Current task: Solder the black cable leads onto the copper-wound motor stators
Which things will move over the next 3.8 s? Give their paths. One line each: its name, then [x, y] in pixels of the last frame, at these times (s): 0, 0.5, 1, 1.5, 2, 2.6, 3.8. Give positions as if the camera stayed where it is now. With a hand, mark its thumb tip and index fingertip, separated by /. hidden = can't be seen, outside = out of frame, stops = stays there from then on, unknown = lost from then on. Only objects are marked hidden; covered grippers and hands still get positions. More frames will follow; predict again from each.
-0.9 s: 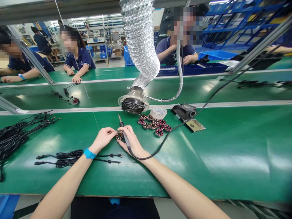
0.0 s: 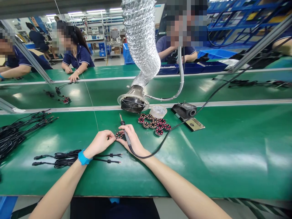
left hand: [116, 138]/[115, 141] [117, 132]/[114, 137] [116, 128]/[115, 131] [112, 128]/[113, 132] [119, 156]/[116, 156] [118, 138]/[117, 141] [119, 138]/[117, 142]

